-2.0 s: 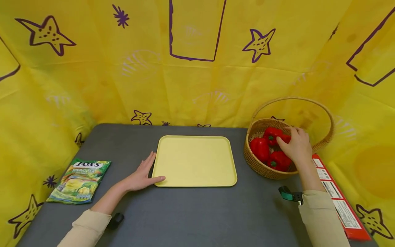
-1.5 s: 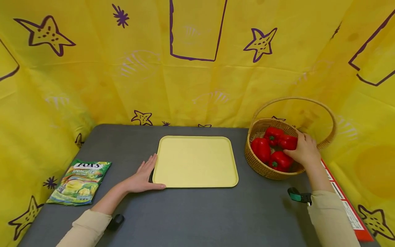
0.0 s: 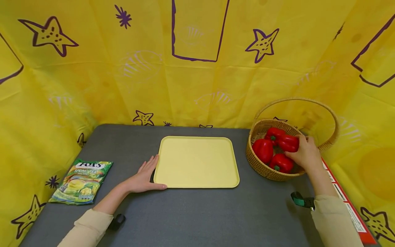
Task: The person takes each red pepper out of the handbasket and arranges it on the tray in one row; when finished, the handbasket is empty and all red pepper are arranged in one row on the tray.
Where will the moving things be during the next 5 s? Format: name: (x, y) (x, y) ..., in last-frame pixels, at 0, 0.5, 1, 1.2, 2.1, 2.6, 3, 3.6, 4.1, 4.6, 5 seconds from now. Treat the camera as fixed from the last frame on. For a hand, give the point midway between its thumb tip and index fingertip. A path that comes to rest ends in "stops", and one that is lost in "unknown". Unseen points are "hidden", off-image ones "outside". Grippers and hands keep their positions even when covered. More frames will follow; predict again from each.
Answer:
red bell pepper: (289, 143) (288, 143) (283, 142) (279, 141) (253, 141) (238, 147) (228, 152) (221, 155) (214, 154) (202, 154) (195, 155)
right hand: (291, 145) (290, 144) (284, 143) (281, 142) (253, 142) (237, 149) (227, 155) (220, 157) (212, 155) (200, 154) (191, 155)

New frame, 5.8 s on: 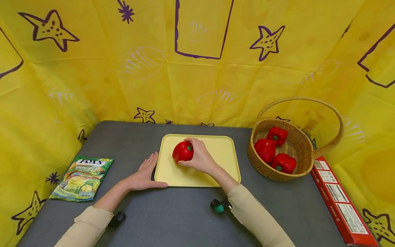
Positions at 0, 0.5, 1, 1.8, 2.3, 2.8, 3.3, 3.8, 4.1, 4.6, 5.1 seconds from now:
red bell pepper: (183, 152) (175, 153) (173, 153) (175, 151) (172, 151) (168, 152) (167, 153) stops
right hand: (179, 151) (170, 154) (168, 154) (168, 151) (169, 151) (166, 151) (165, 152) (165, 152) (164, 153) stops

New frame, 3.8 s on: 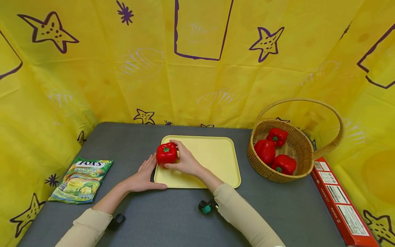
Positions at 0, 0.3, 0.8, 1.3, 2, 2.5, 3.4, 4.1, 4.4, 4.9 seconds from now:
right hand: (164, 153) (164, 154) (164, 155) (162, 157) (165, 154) (168, 151) (207, 153) (249, 147) (259, 148) (260, 149)

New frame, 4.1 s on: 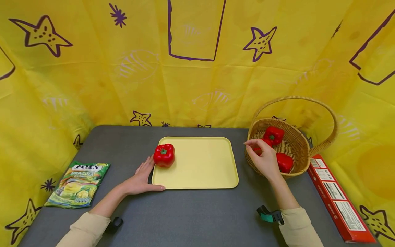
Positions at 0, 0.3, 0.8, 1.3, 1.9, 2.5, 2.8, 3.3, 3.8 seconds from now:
red bell pepper: (258, 150) (258, 150) (258, 144) (259, 144) (258, 144) (257, 144) (258, 144) (260, 141) (262, 139)
right hand: (245, 147) (256, 147) (257, 148) (257, 147) (254, 146) (256, 145) (258, 143) (260, 142) (261, 138)

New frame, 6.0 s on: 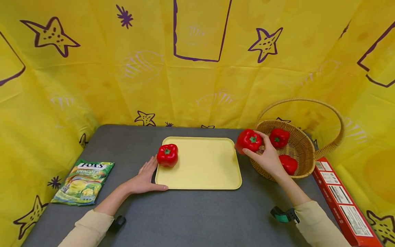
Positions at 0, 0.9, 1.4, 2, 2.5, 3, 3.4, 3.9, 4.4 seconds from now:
red bell pepper: (249, 142) (227, 152) (216, 155) (207, 157) (200, 157) (193, 156) (189, 156) stops
right hand: (248, 141) (225, 151) (214, 155) (205, 157) (197, 158) (190, 156) (187, 155) stops

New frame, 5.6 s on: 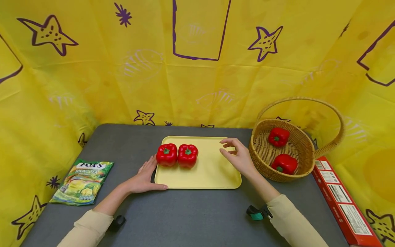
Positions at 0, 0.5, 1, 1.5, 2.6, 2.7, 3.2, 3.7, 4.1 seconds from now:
right hand: (219, 147) (242, 142) (260, 135) (270, 130) (275, 136) (275, 136) (275, 137) (274, 136) (270, 134)

